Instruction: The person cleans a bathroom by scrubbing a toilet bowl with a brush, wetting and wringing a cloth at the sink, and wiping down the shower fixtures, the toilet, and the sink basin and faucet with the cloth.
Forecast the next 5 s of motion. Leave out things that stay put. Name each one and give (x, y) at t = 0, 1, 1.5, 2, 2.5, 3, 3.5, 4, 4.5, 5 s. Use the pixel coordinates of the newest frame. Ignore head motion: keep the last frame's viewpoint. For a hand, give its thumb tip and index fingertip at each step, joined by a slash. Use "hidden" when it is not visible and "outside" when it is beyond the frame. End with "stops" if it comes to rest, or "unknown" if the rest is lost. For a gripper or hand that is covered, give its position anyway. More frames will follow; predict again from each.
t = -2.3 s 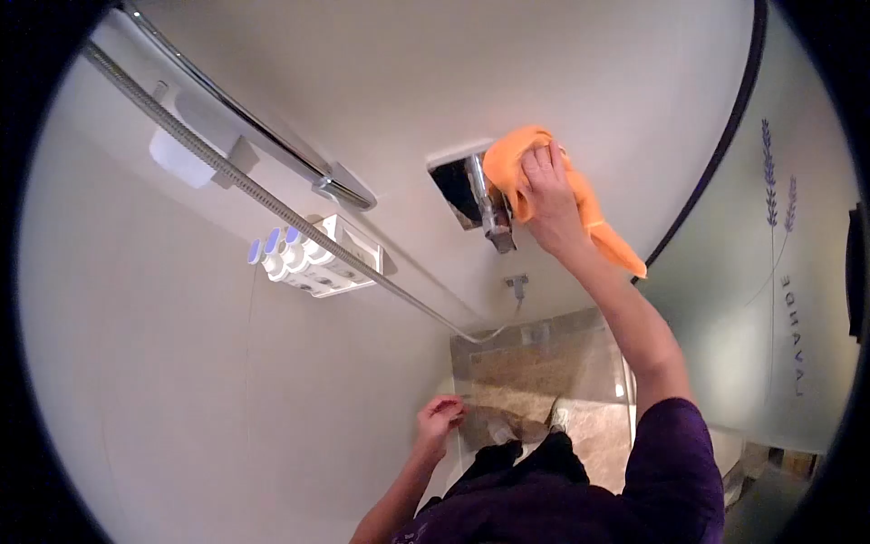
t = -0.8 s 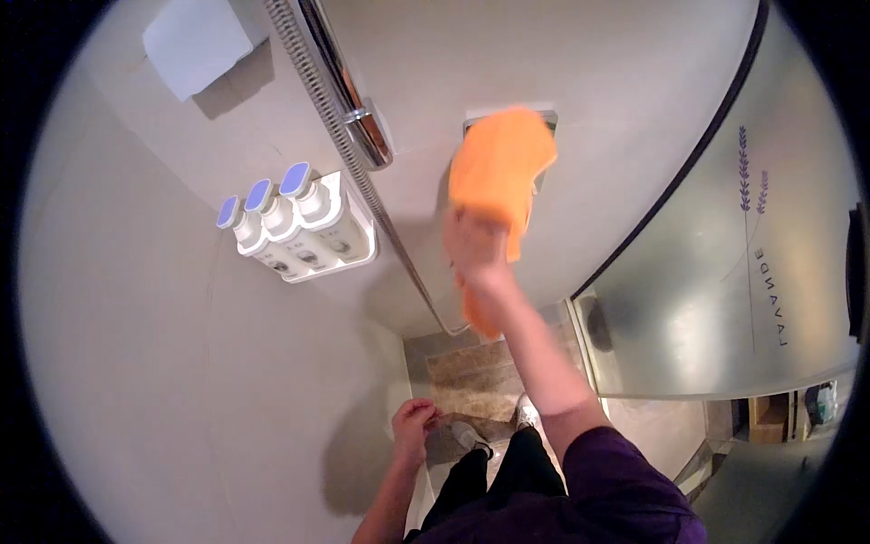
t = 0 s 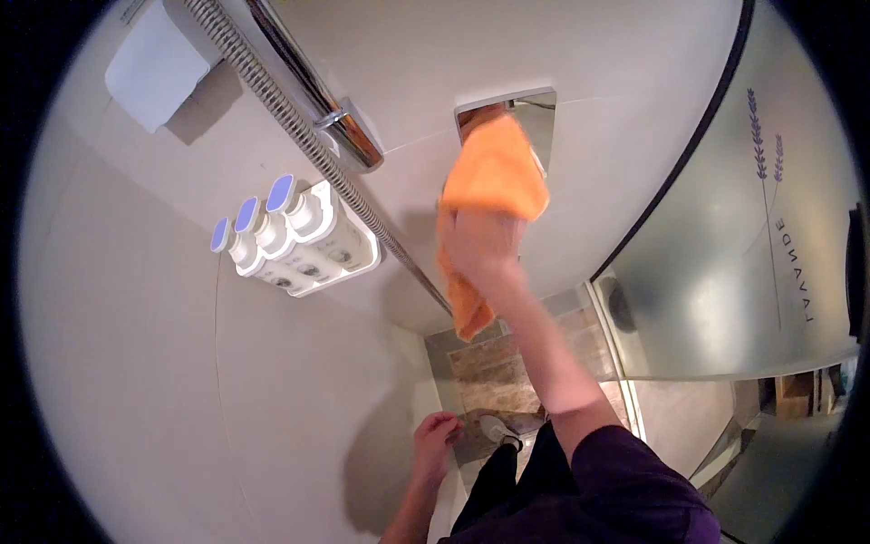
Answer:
orange cloth: (492, 184) (504, 253) (526, 236) (538, 215) (491, 234) (524, 167) (507, 279) (525, 270) (524, 286) (514, 276)
left hand: (453, 419)/(453, 415) (459, 412)/(459, 409) (472, 406)/(472, 403) (489, 398)/(489, 395) (477, 398)/(477, 395) (464, 408)/(465, 405) (464, 426)/(465, 423) (465, 426)/(466, 425) (464, 429)/(464, 427) (453, 427)/(453, 424)
right hand: (455, 209)/(457, 191) (474, 248)/(488, 221) (516, 251)/(516, 230) (529, 220)/(542, 190) (496, 235)/(502, 222) (546, 189)/(530, 166) (511, 283)/(511, 270) (520, 278)/(523, 267) (523, 300)/(521, 287) (517, 287)/(508, 277)

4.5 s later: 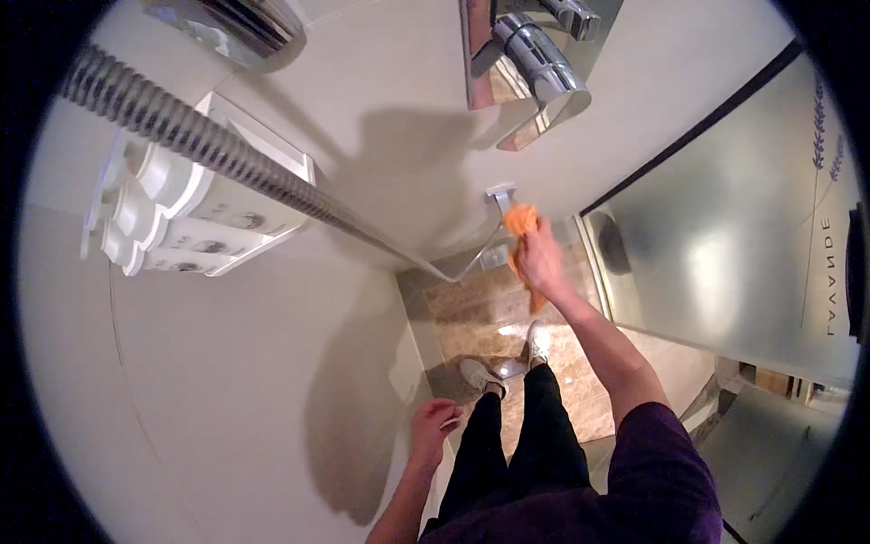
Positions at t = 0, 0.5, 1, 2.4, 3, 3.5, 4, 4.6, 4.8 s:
orange cloth: (521, 227) (509, 215) (544, 209) (474, 215) (505, 251) (574, 329) (653, 445) (717, 456) (749, 449)
left hand: (449, 407)/(449, 403) (436, 406)/(436, 401) (449, 410)/(449, 407) (437, 415)/(437, 412) (439, 421)/(439, 417) (480, 412)/(481, 408) (705, 405)/(703, 402) (738, 428)/(733, 425) (756, 432)/(751, 434)
right hand: (518, 245)/(516, 228) (513, 229)/(502, 216) (545, 213)/(550, 198) (455, 207)/(478, 194) (519, 247)/(527, 219) (582, 336)/(587, 311) (667, 441)/(670, 434) (725, 464)/(728, 451) (747, 453)/(749, 443)

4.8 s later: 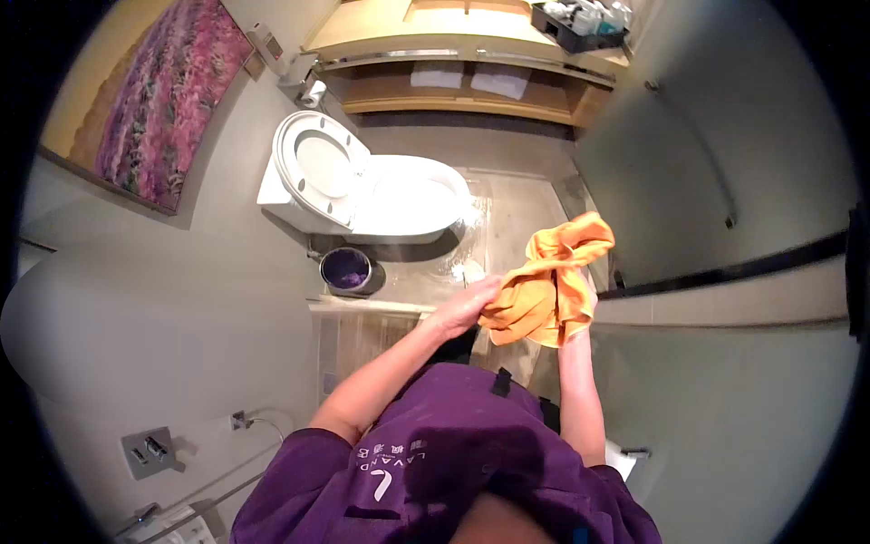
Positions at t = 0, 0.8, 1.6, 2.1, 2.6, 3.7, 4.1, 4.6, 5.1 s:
orange cloth: (548, 283) (537, 126) (480, 78) (447, 100) (417, 77) (293, 145) (275, 187) (325, 222) (335, 221)
white toilet lid: (317, 163) (317, 163) (317, 163) (317, 163) (317, 163) (373, 169) (385, 175) (400, 180) (409, 182)
left hand: (502, 288)/(515, 284) (516, 111)/(515, 122) (465, 78)/(460, 87) (427, 132)/(429, 130) (369, 78)/(371, 80) (365, 155)/(360, 165) (387, 156)/(382, 170) (404, 163)/(399, 174) (426, 171)/(422, 181)
right hand: (563, 278)/(558, 261) (567, 110)/(538, 113) (486, 68)/(474, 78) (450, 72)/(434, 86) (420, 62)/(406, 76) (315, 140)/(283, 132) (296, 197)/(260, 202) (327, 216)/(323, 217) (339, 231)/(333, 232)

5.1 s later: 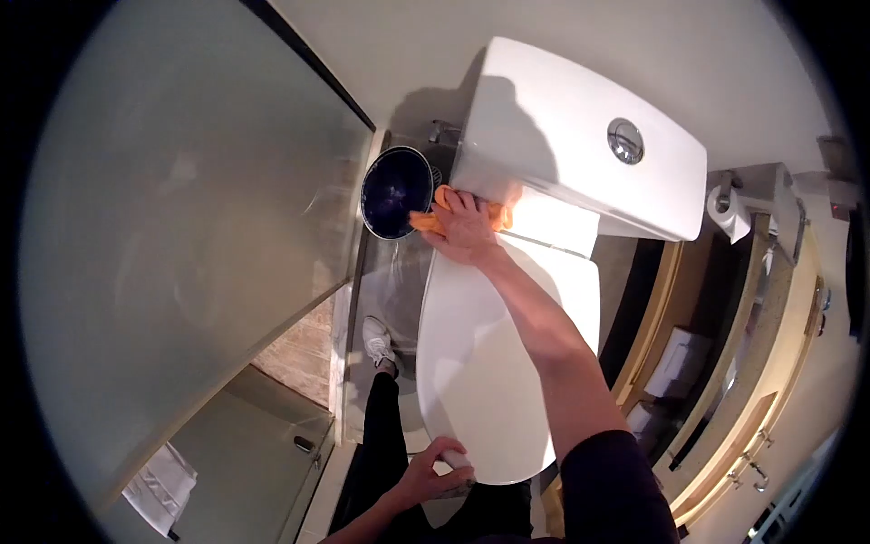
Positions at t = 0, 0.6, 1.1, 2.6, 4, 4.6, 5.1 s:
orange cloth: (461, 214) (560, 236) (533, 291) (575, 292) (474, 402) (683, 227) (466, 244)
white toilet lid: (506, 360) (502, 343) (503, 337) (597, 201) stops
left hand: (470, 471)/(461, 451) (459, 449)/(422, 407) (448, 438)/(423, 404) (453, 348)/(456, 341) (424, 412)/(422, 407) (407, 407)/(405, 402) (398, 407)/(397, 403)
right hand: (435, 225)/(438, 207) (574, 253)/(579, 238) (534, 294)/(549, 272) (554, 274)/(577, 276) (471, 410)/(472, 391) (682, 229)/(690, 209) (452, 259)/(458, 246)

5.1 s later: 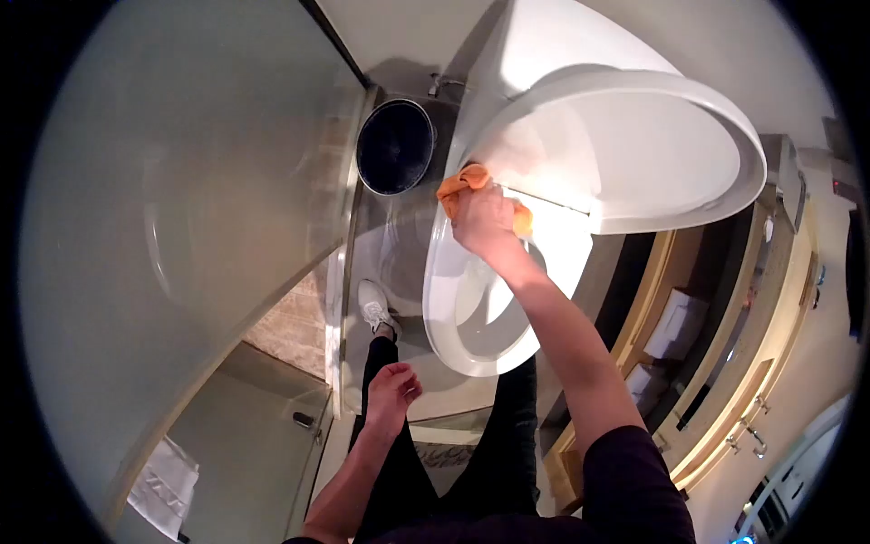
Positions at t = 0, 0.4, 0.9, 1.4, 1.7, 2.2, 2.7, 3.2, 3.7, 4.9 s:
orange cloth: (476, 194) (466, 201) (583, 255) (578, 246) (582, 250) (618, 293) (568, 256) (454, 215) (468, 374) (413, 313)
white toilet lid: (612, 152) (612, 152) (612, 152) (612, 152) (612, 152) (612, 152) (610, 161) (619, 172) (619, 175) (586, 139)
white toilet seat: (498, 288) (498, 288) (498, 288) (498, 288) (515, 300) (634, 273) (591, 165) (602, 171) (598, 172) (527, 86)
left hand: (408, 373)/(407, 368) (414, 366)/(412, 362) (459, 363)/(457, 356) (469, 373)/(473, 354) (477, 403)/(488, 383) (711, 291)/(781, 209) (705, 148)/(679, 113) (729, 180)/(692, 139) (723, 157)/(694, 118) (620, 37)/(604, 36)
right hand: (461, 211)/(467, 197) (478, 220)/(472, 203) (588, 259)/(598, 244) (590, 250)/(603, 228) (594, 259)/(600, 235) (628, 290)/(623, 279) (556, 243)/(571, 245) (444, 232)/(444, 211) (457, 380)/(456, 365) (418, 313)/(414, 302)

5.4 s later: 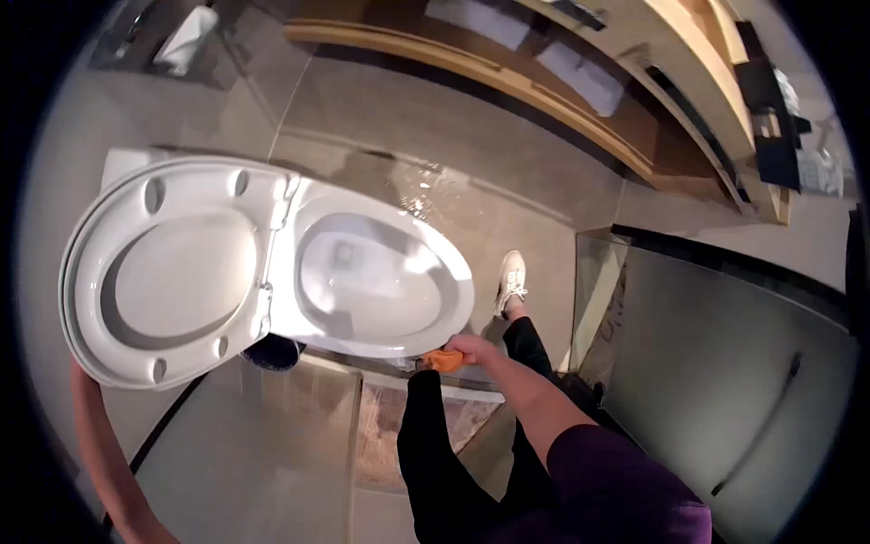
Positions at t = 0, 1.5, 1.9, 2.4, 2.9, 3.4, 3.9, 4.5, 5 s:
orange cloth: (443, 359) (776, 97) outside (721, 30) outside outside (707, 100) (776, 216) (755, 207)
white toilet lid: (177, 272) (387, 216) stops
left hand: (106, 334)/(109, 334) (770, 43)/(753, 51) outside (734, 41)/(726, 26) outside outside (705, 84)/(695, 73) (776, 234)/(781, 228) (744, 205)/(752, 194)

